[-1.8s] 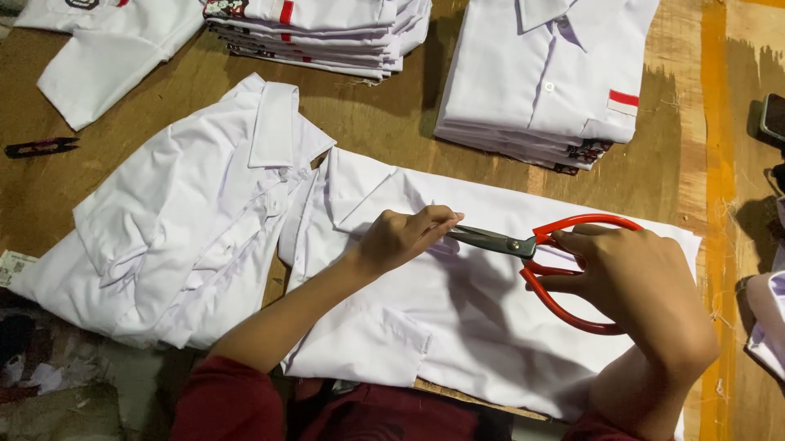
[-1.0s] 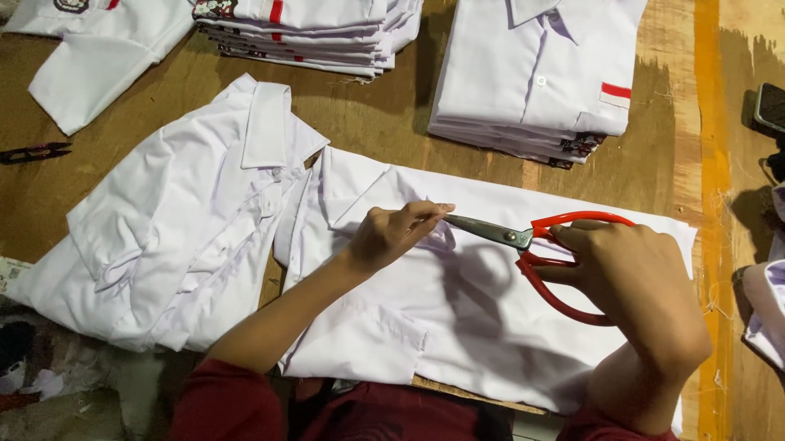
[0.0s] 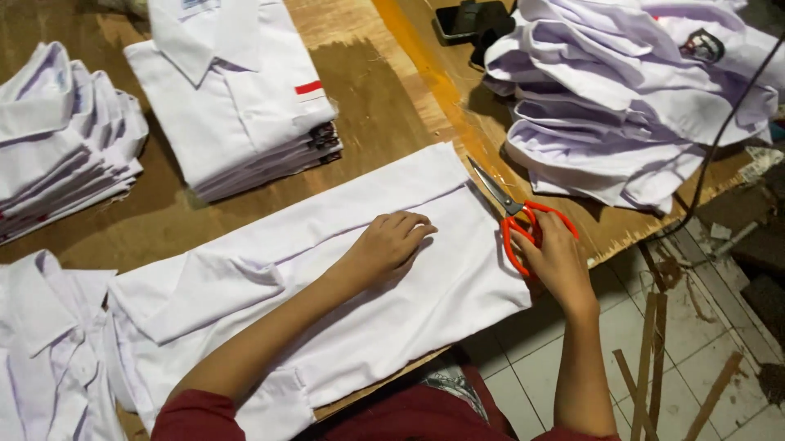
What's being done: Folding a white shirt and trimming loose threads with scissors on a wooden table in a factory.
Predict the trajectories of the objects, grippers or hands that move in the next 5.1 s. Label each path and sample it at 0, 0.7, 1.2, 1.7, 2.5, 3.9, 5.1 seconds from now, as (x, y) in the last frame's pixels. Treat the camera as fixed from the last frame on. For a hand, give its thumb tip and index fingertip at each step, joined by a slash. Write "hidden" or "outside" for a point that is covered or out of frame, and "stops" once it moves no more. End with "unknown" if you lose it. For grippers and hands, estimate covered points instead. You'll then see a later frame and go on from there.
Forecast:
white shirt: (331, 288) (331, 288) (346, 295) (342, 296) (349, 289) (345, 292) (344, 300)
left hand: (421, 245)/(431, 229) (341, 317)/(344, 311) (188, 312)/(173, 311) (160, 317)/(152, 300) (166, 307)/(179, 310) (215, 280)/(200, 250) (236, 300)/(247, 281)
right hand: (509, 235)/(528, 214) (517, 222)/(534, 211) (271, 309)/(267, 272) (287, 269)/(285, 258) (249, 262)/(252, 237) (384, 211)/(385, 182) (449, 196)/(442, 192)

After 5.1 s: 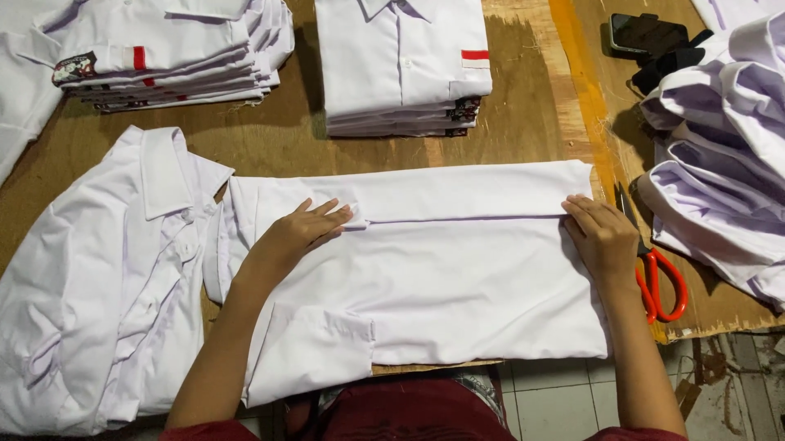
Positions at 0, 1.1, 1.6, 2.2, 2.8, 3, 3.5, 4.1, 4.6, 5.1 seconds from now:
white shirt: (417, 269) (413, 266) (416, 236) (417, 234) (420, 235) (413, 241) (421, 215) stops
left hand: (344, 231)/(354, 218) (305, 172)/(286, 180) (308, 147)/(303, 124) (352, 237)/(364, 207) (286, 338)/(255, 315) (280, 345)/(259, 356) (259, 228)/(247, 218) (215, 245)/(225, 244) (234, 252)/(228, 245) (238, 261)/(215, 258)
right hand: (569, 211)/(564, 205) (537, 157)/(554, 161) (537, 143)/(547, 120) (497, 236)/(493, 203) (450, 351)/(442, 295) (481, 335)/(463, 309) (585, 298)/(578, 266) (581, 226)/(602, 248) (577, 217)/(587, 229) (585, 214)/(594, 235)

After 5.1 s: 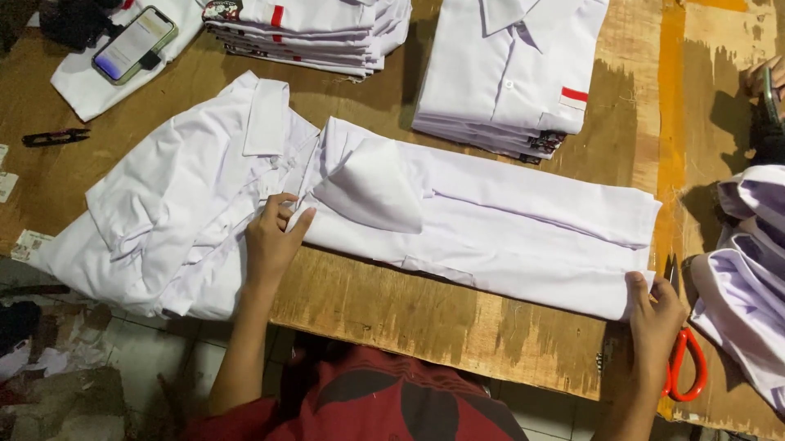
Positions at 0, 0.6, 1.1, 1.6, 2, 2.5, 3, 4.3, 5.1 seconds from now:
left hand: (311, 212)/(293, 203) (386, 255)/(393, 248) (387, 257)/(403, 230) (349, 150)/(333, 168) (369, 154)/(377, 138) (368, 156)/(361, 163) (360, 163)/(350, 164) (388, 174)/(392, 147) (376, 158)/(378, 130)
right hand: (635, 271)/(637, 293) (515, 284)/(516, 255) (568, 290)/(580, 262) (419, 194)/(433, 223) (425, 205)/(444, 178) (442, 173)/(439, 175) (439, 181)/(449, 182) (632, 216)/(644, 197) (615, 194)/(631, 180)

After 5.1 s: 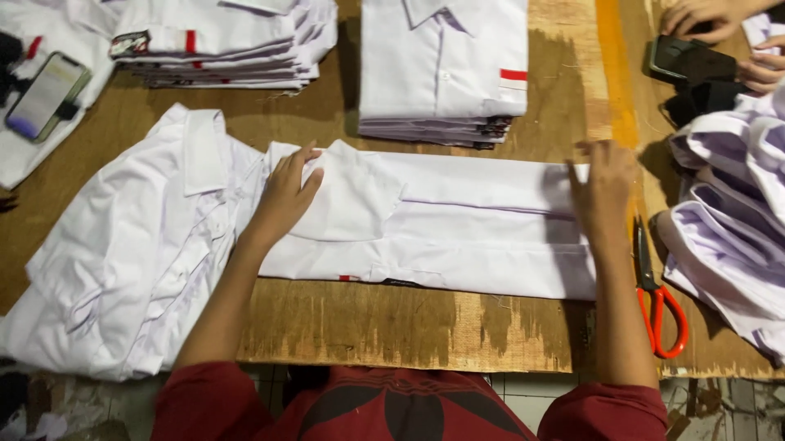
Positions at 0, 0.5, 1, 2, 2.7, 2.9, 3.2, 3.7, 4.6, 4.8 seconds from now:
white shirt: (432, 220) (439, 223) (437, 224) (413, 223) (426, 221) stops
left hand: (319, 173)/(315, 143) (304, 197)/(286, 180) (303, 194)/(291, 176) (287, 212)/(273, 202) (291, 237)/(290, 214) (290, 238)/(288, 198) (357, 255)/(350, 222) (354, 262)/(351, 219) (377, 289)/(358, 252) (382, 279)/(365, 255)
right hand: (566, 165)/(579, 150) (382, 203)/(400, 186) (391, 204)/(395, 190) (359, 247)/(349, 243) (356, 287)/(350, 268) (363, 280)/(347, 268) (382, 262)/(369, 231) (386, 234)/(380, 227) (383, 249)/(374, 231) (387, 246)/(374, 231)

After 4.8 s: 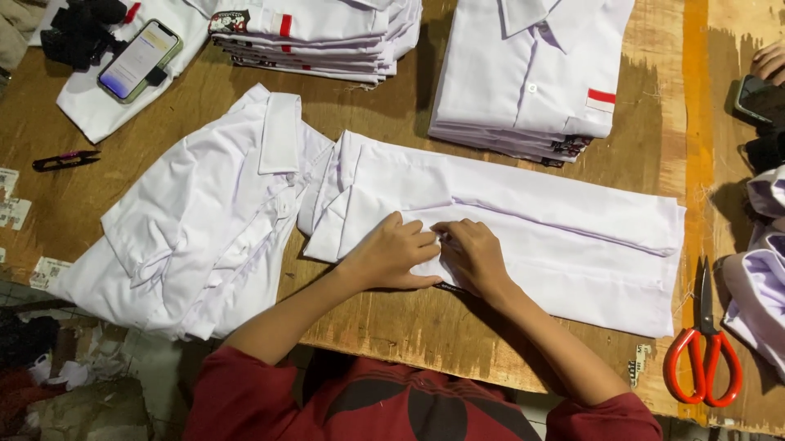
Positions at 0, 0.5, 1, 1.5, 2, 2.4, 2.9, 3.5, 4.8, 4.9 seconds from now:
left hand: (439, 282)/(425, 255) (429, 249)/(422, 239) (412, 228)/(397, 213) (410, 226)/(406, 195) (432, 256)/(447, 222) (433, 247)/(449, 214) (426, 241)/(439, 207) (324, 240)/(309, 252) (421, 233)/(422, 192) (431, 226)/(434, 187)
right hand: (445, 250)/(435, 232) (457, 243)/(442, 221) (549, 279)/(564, 273) (556, 269)/(569, 259) (591, 265)/(609, 261) (625, 258)/(637, 251) (525, 247)/(528, 212) (369, 247)/(351, 215) (462, 251)/(449, 219) (498, 239)/(497, 205)

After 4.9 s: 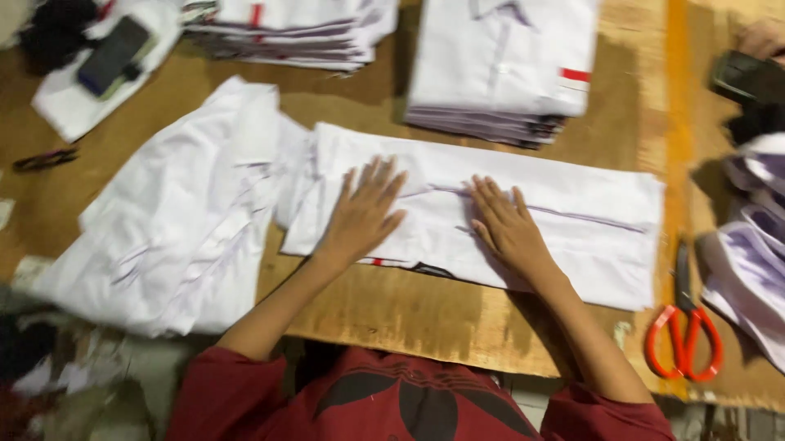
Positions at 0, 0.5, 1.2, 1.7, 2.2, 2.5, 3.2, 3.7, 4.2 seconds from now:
white shirt: (472, 213) (476, 210) (470, 213) (467, 212) (462, 211) (456, 219) (427, 211) stops
left hand: (404, 212)/(405, 173) (407, 209)/(398, 166) (565, 219)/(557, 217) (574, 241)/(588, 211) (574, 240)/(585, 214) (556, 184)/(577, 190) (538, 158)/(531, 166) (529, 193)/(526, 153) (507, 202)/(532, 205)
right hand: (472, 223)/(470, 189) (643, 238)/(648, 217) (644, 220)/(658, 244) (629, 223)/(644, 242) (635, 225)/(659, 231) (595, 218)/(624, 218) (494, 298)/(498, 252) (538, 309)/(531, 278) (539, 231)/(550, 211)

